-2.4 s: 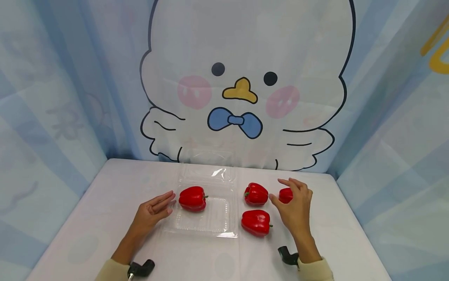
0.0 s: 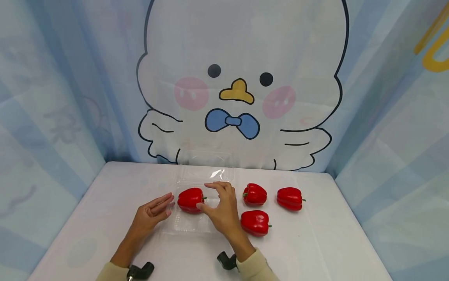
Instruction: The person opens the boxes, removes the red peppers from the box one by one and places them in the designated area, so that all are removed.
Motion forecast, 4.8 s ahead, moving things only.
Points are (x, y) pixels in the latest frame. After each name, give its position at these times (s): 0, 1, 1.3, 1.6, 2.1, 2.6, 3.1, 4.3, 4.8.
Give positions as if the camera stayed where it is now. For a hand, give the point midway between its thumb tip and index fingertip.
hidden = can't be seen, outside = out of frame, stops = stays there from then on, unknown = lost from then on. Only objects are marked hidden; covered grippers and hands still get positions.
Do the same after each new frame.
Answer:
red bell pepper: (191, 201) (191, 200) (190, 200) (190, 200) (194, 197) (203, 196) (217, 195) (264, 199) (281, 208)
right hand: (203, 193) (191, 197) (191, 197) (192, 197) (196, 195) (205, 195) (220, 194) (266, 198) (284, 207)

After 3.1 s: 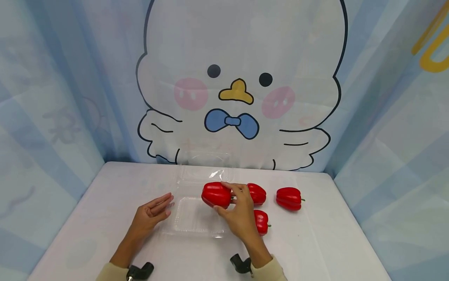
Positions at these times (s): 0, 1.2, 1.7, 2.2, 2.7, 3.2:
red bell pepper: (217, 195) (263, 198) (280, 208) (293, 212) (300, 218) (302, 225)
right hand: (220, 194) (266, 198) (283, 207) (296, 211) (303, 216) (305, 222)

